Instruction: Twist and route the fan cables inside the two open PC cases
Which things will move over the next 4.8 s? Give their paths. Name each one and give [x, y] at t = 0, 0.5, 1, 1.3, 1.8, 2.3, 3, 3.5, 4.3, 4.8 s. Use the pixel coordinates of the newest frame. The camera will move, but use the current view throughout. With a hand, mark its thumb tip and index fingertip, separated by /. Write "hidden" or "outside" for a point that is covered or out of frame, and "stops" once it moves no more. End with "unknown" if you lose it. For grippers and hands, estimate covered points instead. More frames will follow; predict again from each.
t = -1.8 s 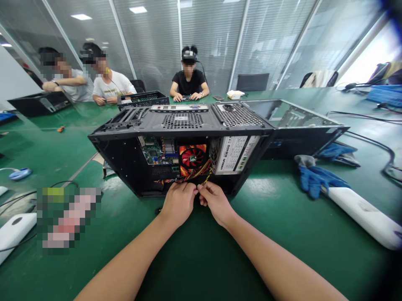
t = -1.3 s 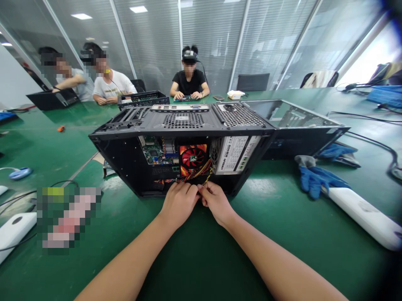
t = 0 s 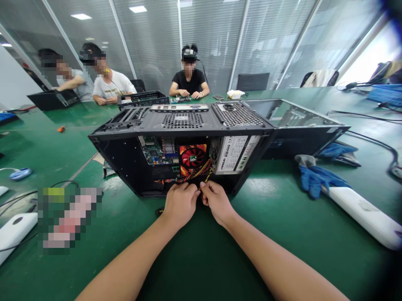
yellow and black twisted cable: [199, 188] [200, 188] [199, 187] [199, 187] [199, 185] [200, 184] [200, 184] [200, 179] [202, 183] [203, 182]
left hand: [196, 191]/[195, 194] [197, 191]/[196, 192] [197, 190]/[197, 195] [197, 191]/[196, 195] [194, 188]/[195, 190] [194, 186]/[196, 188] [196, 187]/[196, 188] [194, 181]/[194, 184] [200, 185]/[196, 186] [198, 185]/[197, 187]
right hand: [200, 182]/[205, 193] [201, 182]/[205, 194] [200, 182]/[205, 194] [200, 182]/[204, 194] [200, 181]/[204, 191] [203, 176]/[204, 183] [199, 174]/[204, 181] [202, 171]/[206, 181] [202, 173]/[209, 184] [203, 175]/[208, 185]

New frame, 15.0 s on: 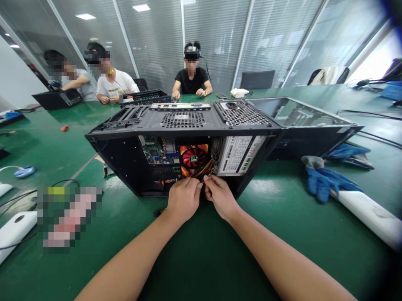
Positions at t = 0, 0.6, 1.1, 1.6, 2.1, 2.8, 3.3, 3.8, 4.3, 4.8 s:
right hand: [204, 175]/[208, 186] [203, 177]/[209, 186] [202, 176]/[209, 186] [202, 177]/[208, 186] [202, 178]/[208, 186] [202, 183]/[203, 181] [206, 186]/[207, 181] [205, 174]/[210, 183] stops

